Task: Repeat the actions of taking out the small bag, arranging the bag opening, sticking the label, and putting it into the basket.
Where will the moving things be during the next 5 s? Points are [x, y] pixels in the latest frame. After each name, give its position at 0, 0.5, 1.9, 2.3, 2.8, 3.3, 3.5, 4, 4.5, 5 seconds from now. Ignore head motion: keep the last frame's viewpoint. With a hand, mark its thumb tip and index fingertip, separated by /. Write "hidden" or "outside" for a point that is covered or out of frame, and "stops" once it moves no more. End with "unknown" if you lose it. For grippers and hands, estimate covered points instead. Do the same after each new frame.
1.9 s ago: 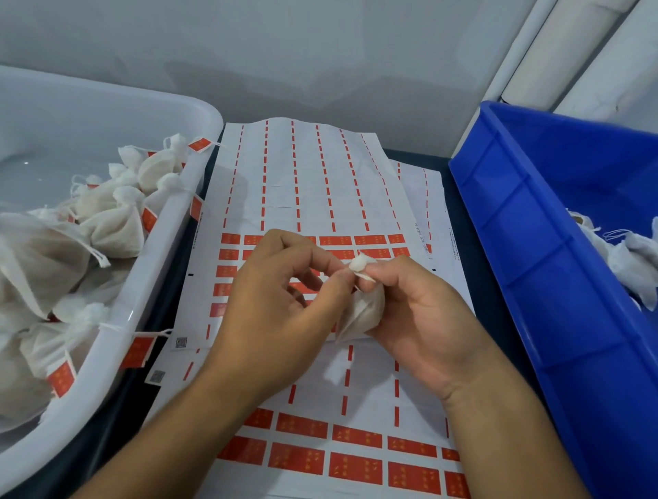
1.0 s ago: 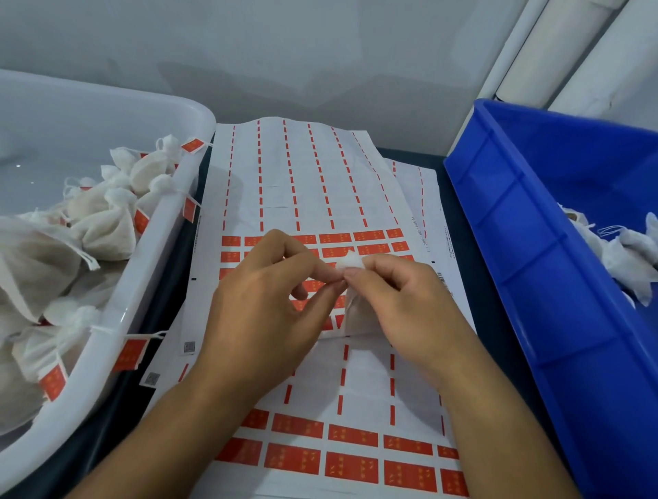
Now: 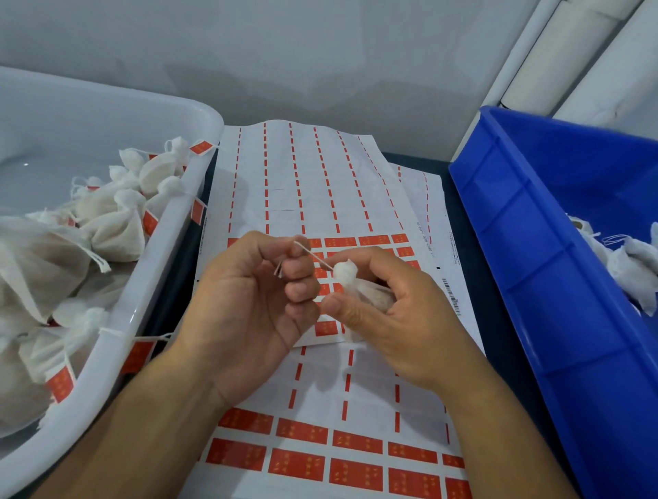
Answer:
small white drawstring bag: [367, 293] [280, 295] [281, 235] stops
white sheet of red labels: [306, 216] [320, 230] [316, 220] [309, 223] [307, 222] [309, 220] [309, 220] [307, 219] [301, 219] [301, 219]
small red sticker label: hidden [339, 327] [339, 327] [339, 327] [321, 297] [320, 301] [318, 300] [317, 287] [316, 272] [338, 262]
left hand: [295, 248]/[297, 253] [262, 212]/[283, 218] [323, 269]/[318, 242] [320, 282]/[319, 266] [346, 301]/[338, 276] [341, 301]/[334, 296] [334, 295]/[327, 306] [317, 278]/[310, 292] [319, 267]/[321, 270] [335, 270]/[338, 252]
right hand: [324, 297]/[323, 261] [429, 266]/[441, 258] [367, 271]/[355, 258] [349, 284]/[346, 269] [354, 287]/[358, 261] [348, 285]/[354, 275] [348, 288]/[353, 271] [383, 254]/[388, 240] [402, 256]/[408, 231] [343, 272]/[345, 271]

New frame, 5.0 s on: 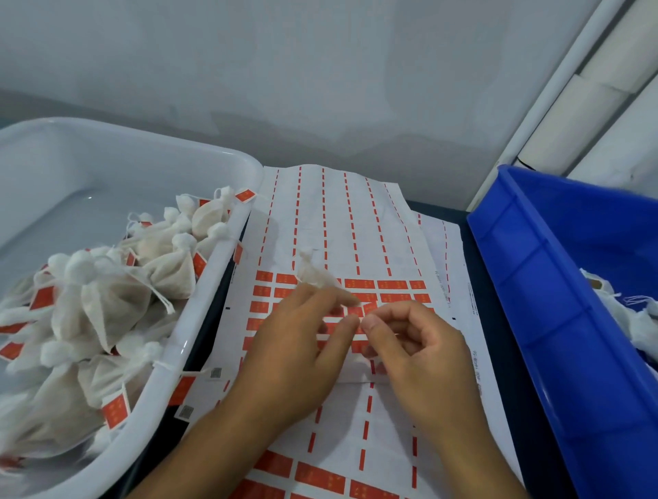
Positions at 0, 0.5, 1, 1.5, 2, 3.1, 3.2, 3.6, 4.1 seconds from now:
small white drawstring bag: [314, 273] [332, 301] [366, 378] [361, 385] [372, 384] [365, 379] [368, 382] [366, 383] [362, 380]
small red sticker label: [364, 310] [389, 298] [374, 312] [373, 309] [385, 305] [376, 324] [361, 329] stops
left hand: [361, 317]/[365, 300] [347, 323]/[343, 313] [367, 344]/[348, 351] [338, 318]/[328, 275] [368, 335]/[368, 308] [370, 346]/[384, 298] [373, 350]/[389, 301] [375, 340]/[394, 313] [371, 333]/[389, 311]
right hand: [368, 319]/[370, 319] [392, 306]/[395, 300] [373, 320]/[374, 318] [377, 319]/[380, 313] [385, 312]/[392, 300] [392, 329]/[410, 326] [379, 335]/[403, 334] [378, 330]/[404, 335] [376, 329]/[397, 334]

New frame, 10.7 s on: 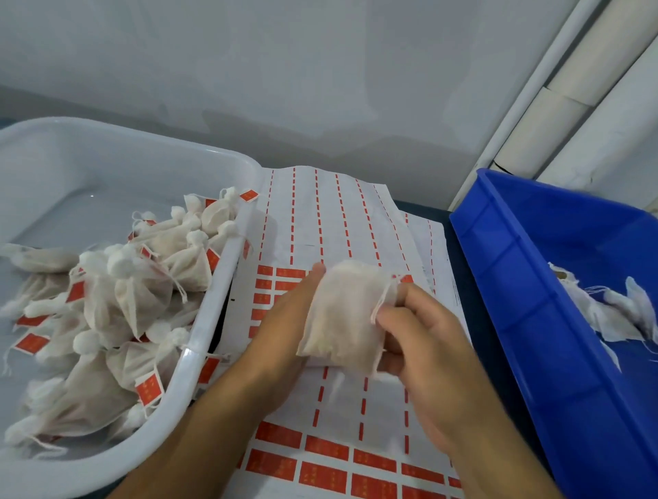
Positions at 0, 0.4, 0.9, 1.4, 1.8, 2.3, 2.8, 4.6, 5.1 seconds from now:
small white drawstring bag: hidden [346, 301] [357, 326] [374, 331] [371, 327] [417, 324] [364, 303] [379, 358] [356, 343]

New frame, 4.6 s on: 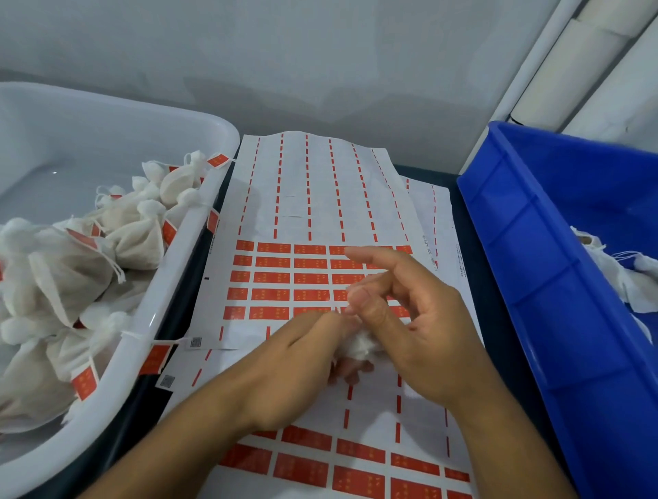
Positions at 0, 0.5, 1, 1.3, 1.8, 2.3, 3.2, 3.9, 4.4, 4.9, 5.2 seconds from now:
small white drawstring bag: [358, 345] [336, 326] [351, 322] [357, 314] [380, 316] [373, 307] [374, 321] [378, 323] [377, 324] [388, 327] [389, 335]
right hand: [357, 291]/[350, 250] [351, 319]/[344, 307] [350, 330]/[334, 293] [360, 317]/[338, 281] [381, 285]/[365, 269] [379, 275]/[361, 270] [380, 284]/[343, 299] [379, 280]/[344, 281] [374, 284]/[346, 286] [378, 280]/[356, 308] [374, 286]/[358, 327]

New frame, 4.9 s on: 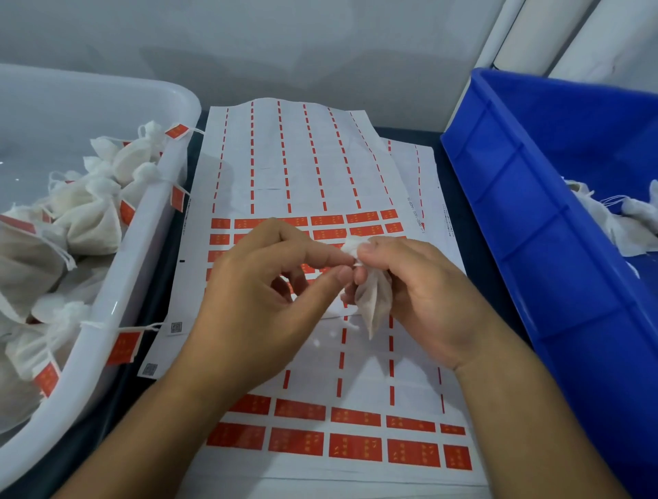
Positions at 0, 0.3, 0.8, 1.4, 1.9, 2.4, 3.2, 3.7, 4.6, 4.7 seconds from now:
small white drawstring bag: [372, 290] [374, 299] [364, 304] [368, 258] [342, 302] [354, 282] [394, 234] [388, 243] [385, 228] [380, 226]
white sheet of red labels: [293, 206] [293, 206] [293, 206] [293, 206] [293, 206] [293, 206] [322, 205] [330, 202] [332, 215] [333, 214]
left hand: [354, 265]/[359, 258] [345, 278]/[341, 271] [334, 274]/[335, 288] [292, 249]/[299, 259] [293, 243]/[304, 250] [278, 219]/[285, 230] [267, 242]/[256, 203] [293, 248]/[261, 208] [279, 277]/[236, 207] [272, 275]/[232, 205]
right hand: [359, 243]/[338, 275] [355, 250]/[343, 294] [341, 253]/[332, 289] [332, 261]/[341, 217] [324, 255]/[315, 250] [338, 245]/[341, 242] [414, 203]/[420, 200] [400, 213]/[407, 212] [395, 205]/[406, 195] [385, 207]/[408, 185]

